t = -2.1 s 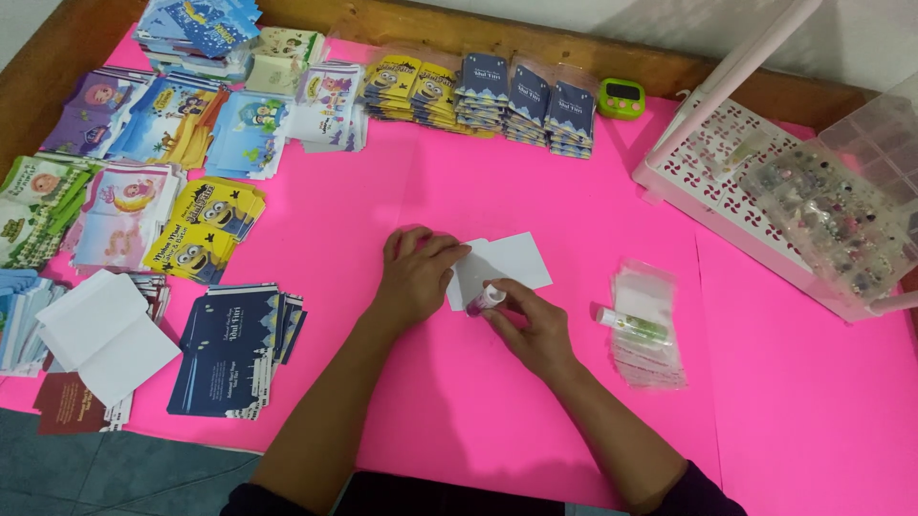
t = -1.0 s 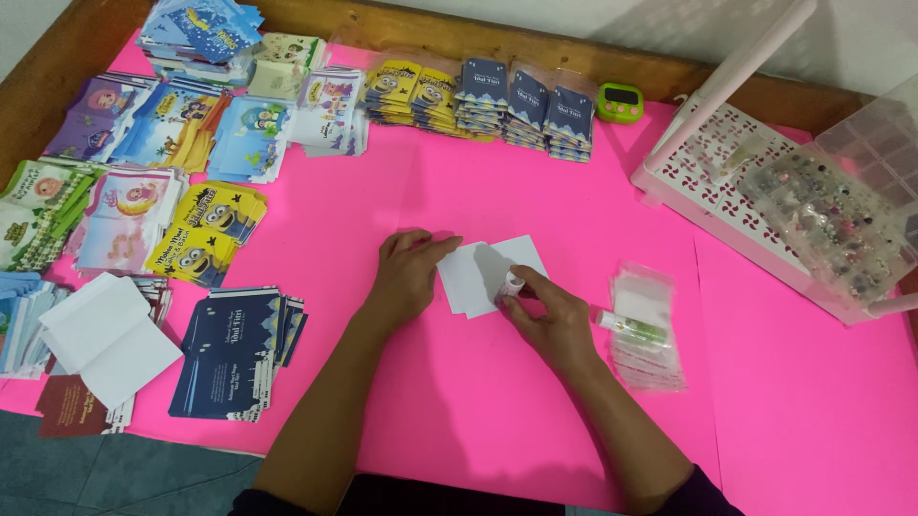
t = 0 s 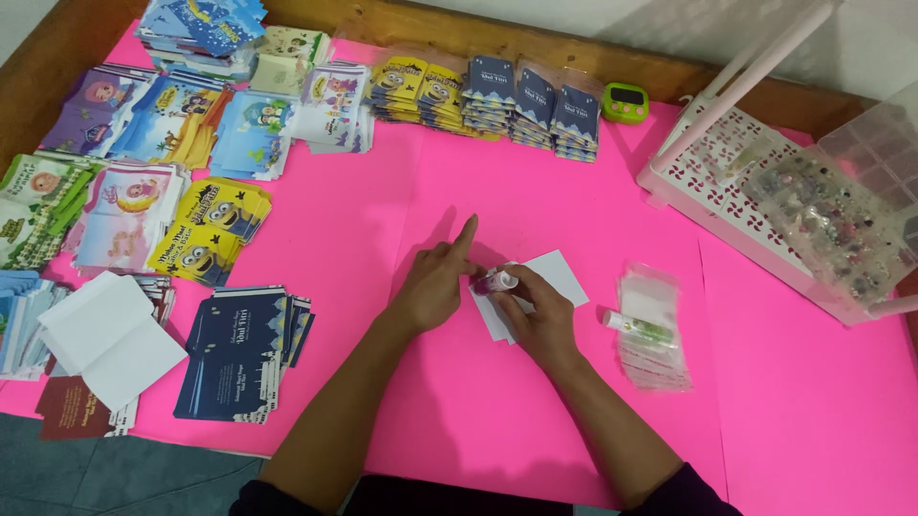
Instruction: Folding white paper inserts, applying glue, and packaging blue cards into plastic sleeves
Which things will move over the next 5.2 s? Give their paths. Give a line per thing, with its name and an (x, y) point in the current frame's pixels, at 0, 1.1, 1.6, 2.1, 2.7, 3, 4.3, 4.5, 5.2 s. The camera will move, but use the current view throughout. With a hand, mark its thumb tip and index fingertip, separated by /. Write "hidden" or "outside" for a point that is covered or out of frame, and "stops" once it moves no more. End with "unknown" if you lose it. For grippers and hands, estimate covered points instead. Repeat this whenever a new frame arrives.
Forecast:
purple glue stick: (495, 282) (505, 315) (542, 323) (609, 259) stops
left hand: (454, 278)/(472, 221) (459, 279)/(477, 227) (475, 290)/(488, 236) (505, 337)/(517, 273) (511, 340)/(539, 288) (493, 317)/(525, 281) (487, 301)/(483, 296) (491, 297)/(485, 291) (494, 295)/(487, 276)
right hand: (500, 294)/(510, 269) (507, 328)/(506, 298) (554, 337)/(538, 310) (595, 272)/(617, 255) (603, 265)/(636, 233) (551, 295)/(566, 283) (507, 325)/(507, 321) (506, 325)/(507, 322) (505, 329)/(498, 319)

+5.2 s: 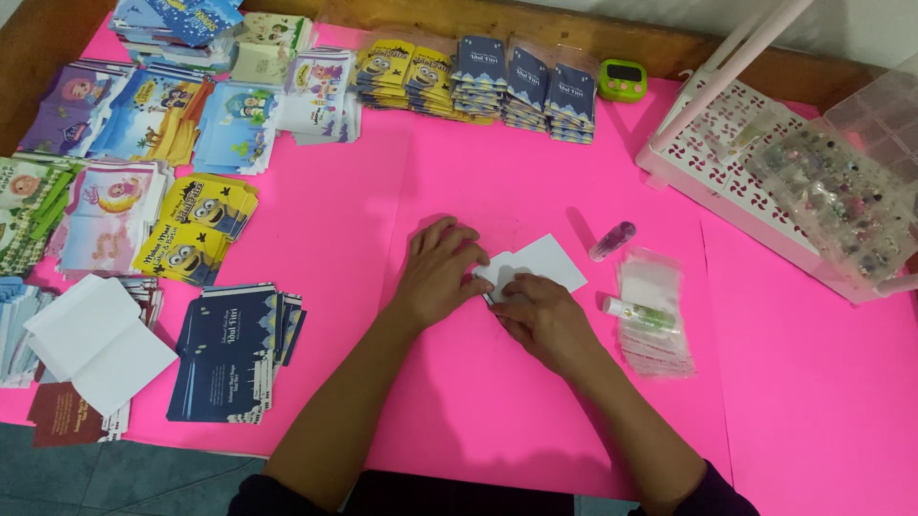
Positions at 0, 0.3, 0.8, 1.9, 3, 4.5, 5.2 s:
navy paper envelope with white inside: (529, 275) (530, 276) (530, 279) (519, 269) (518, 267) (488, 317) (487, 318)
left hand: (489, 285)/(483, 266) (484, 271)/(474, 222) (482, 270)/(471, 220) (484, 307)/(477, 306) (486, 296)/(481, 282) (452, 266)/(471, 262) (462, 275)/(478, 261)
right hand: (502, 319)/(495, 309) (503, 325)/(495, 318) (524, 345)/(517, 340) (522, 308)/(518, 305) (524, 298)/(521, 291) (520, 291)/(512, 269) (514, 296)/(495, 270)

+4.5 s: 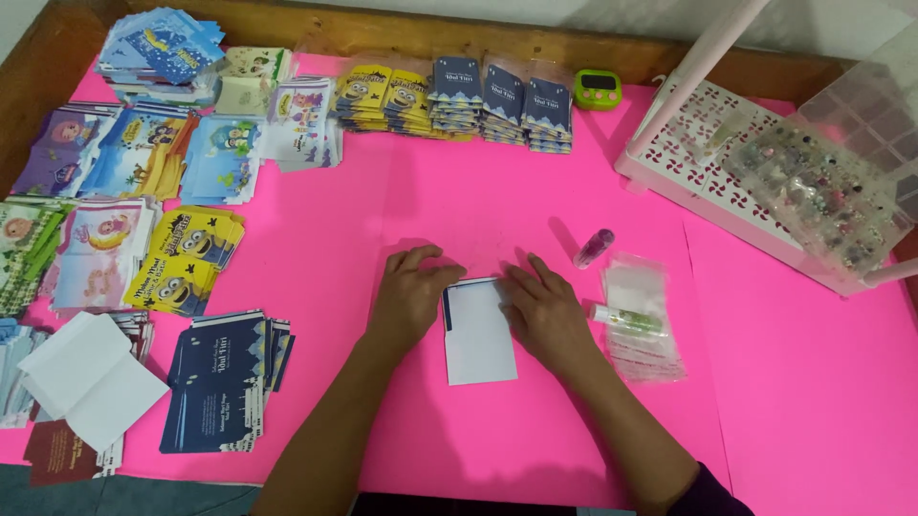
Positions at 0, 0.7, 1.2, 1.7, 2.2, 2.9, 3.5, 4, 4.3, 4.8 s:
navy paper envelope with white inside: (479, 331) (478, 333) (484, 316) (486, 316) (494, 302) (494, 291) (493, 305) (501, 306) (503, 329) (505, 342)
left hand: (442, 283)/(459, 277) (451, 291)/(466, 277) (456, 359)/(467, 318) (464, 352)/(467, 337) (474, 316)/(475, 306) (483, 296)/(483, 252) (478, 302)/(480, 263) (488, 301)/(487, 291) (478, 289)/(488, 264) (478, 296)/(489, 277)
right hand: (510, 304)/(500, 282) (504, 310)/(483, 284) (502, 307)/(503, 275) (499, 307)/(478, 279) (518, 310)/(483, 291) (511, 303)/(505, 277) (532, 280)/(530, 244) (519, 294)/(512, 272) (517, 287)/(516, 276) (507, 294)/(518, 285)

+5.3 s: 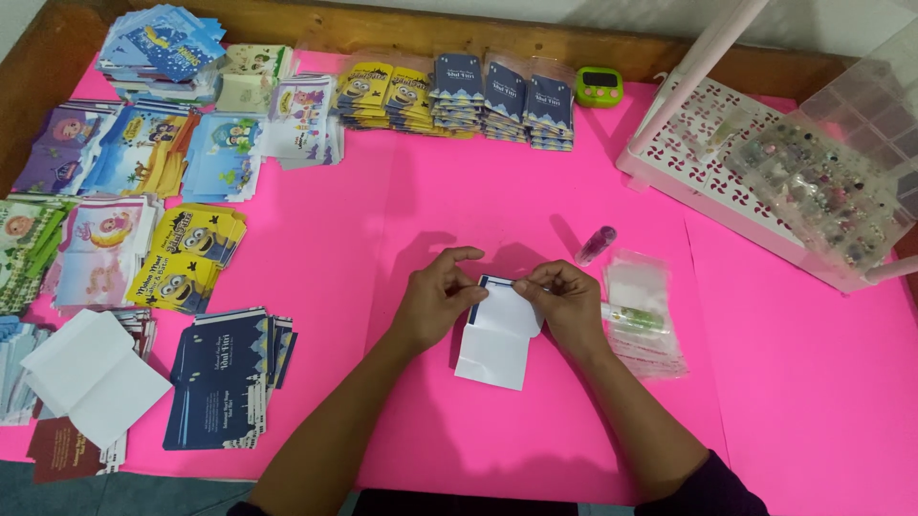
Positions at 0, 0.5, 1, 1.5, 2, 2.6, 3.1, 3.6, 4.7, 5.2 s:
navy paper envelope with white inside: (499, 333) (507, 317) (520, 295) (506, 296) (504, 307) (507, 311) (509, 301) (501, 302) (517, 299) (522, 302)
left hand: (480, 292)/(481, 255) (468, 297)/(487, 249) (491, 316)/(494, 306) (488, 296)/(479, 275) (485, 293)/(486, 277) (483, 305)/(489, 285) (483, 301)/(477, 294) (479, 286)/(474, 287) (480, 286)/(487, 277) (485, 294)/(497, 287)
right hand: (514, 286)/(527, 279) (526, 270)/(541, 265) (538, 265)/(546, 261) (544, 276)/(519, 277) (517, 288)/(519, 277) (520, 280)/(518, 270) (531, 272)/(527, 262) (521, 286)/(508, 277) (526, 283)/(534, 273) (527, 285)/(534, 277)

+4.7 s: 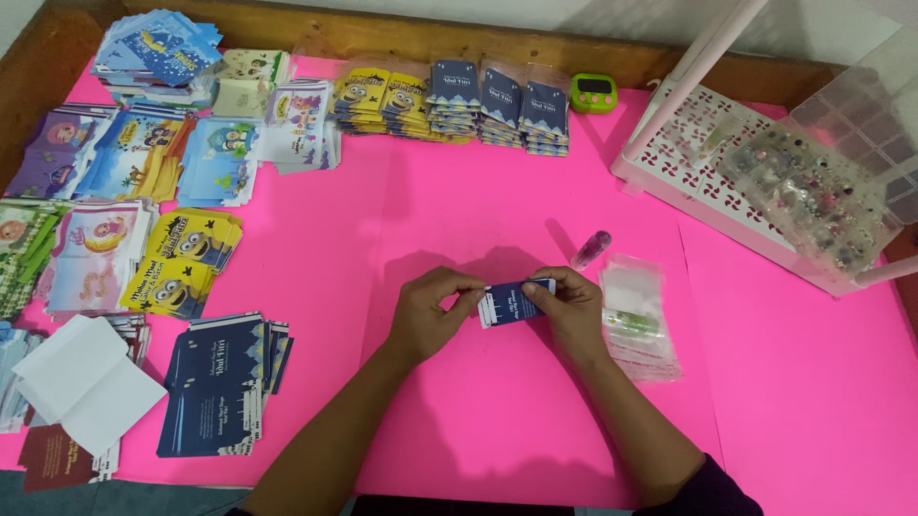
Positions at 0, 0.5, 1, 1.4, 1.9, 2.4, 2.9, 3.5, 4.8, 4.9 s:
navy paper envelope with white inside: (514, 302) (519, 306) (516, 307) (504, 270) (503, 264) (493, 251) (492, 256) (496, 260) (510, 288) (510, 292)
left hand: (477, 290)/(484, 281) (483, 298)/(494, 291) (484, 299)/(494, 295) (463, 277)/(469, 272) (462, 273)/(469, 270) (473, 281)/(473, 279) (476, 286)/(476, 284) (492, 293)/(487, 293) (484, 288)/(488, 292) (484, 293)/(487, 294)
right hand: (523, 287)/(531, 277) (524, 289)/(531, 281) (521, 286)/(528, 281) (500, 303)/(518, 259) (497, 295)/(501, 283) (510, 286)/(528, 269) (519, 292)/(527, 274) (541, 279)/(541, 272) (525, 276)/(525, 289) (531, 270)/(528, 281)

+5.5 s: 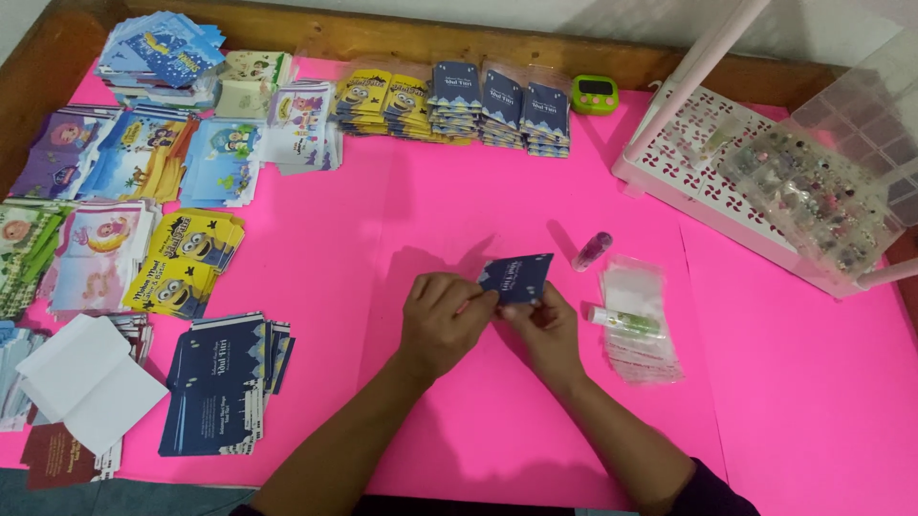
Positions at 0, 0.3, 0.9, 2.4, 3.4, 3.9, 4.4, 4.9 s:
navy paper envelope with white inside: (514, 280) (507, 274) (511, 270) (468, 278) (467, 282) (469, 282) (480, 271) (486, 275)
clear plastic sleeve: hidden hidden hidden hidden (639, 280) (651, 274) (647, 313) (535, 286)
left hand: (494, 292)/(490, 299) (512, 307)/(499, 301) (461, 273)/(461, 285) (442, 262)/(440, 267) (441, 264)/(444, 270) (444, 264)/(448, 267) (462, 291)/(477, 289) (487, 305)/(483, 299)
right hand: (501, 310)/(511, 293) (524, 296)/(518, 302) (532, 281)/(527, 283) (562, 277)/(556, 281) (657, 256)/(662, 250) (725, 241)/(725, 228) (656, 255)/(660, 245) (536, 290)/(567, 263)

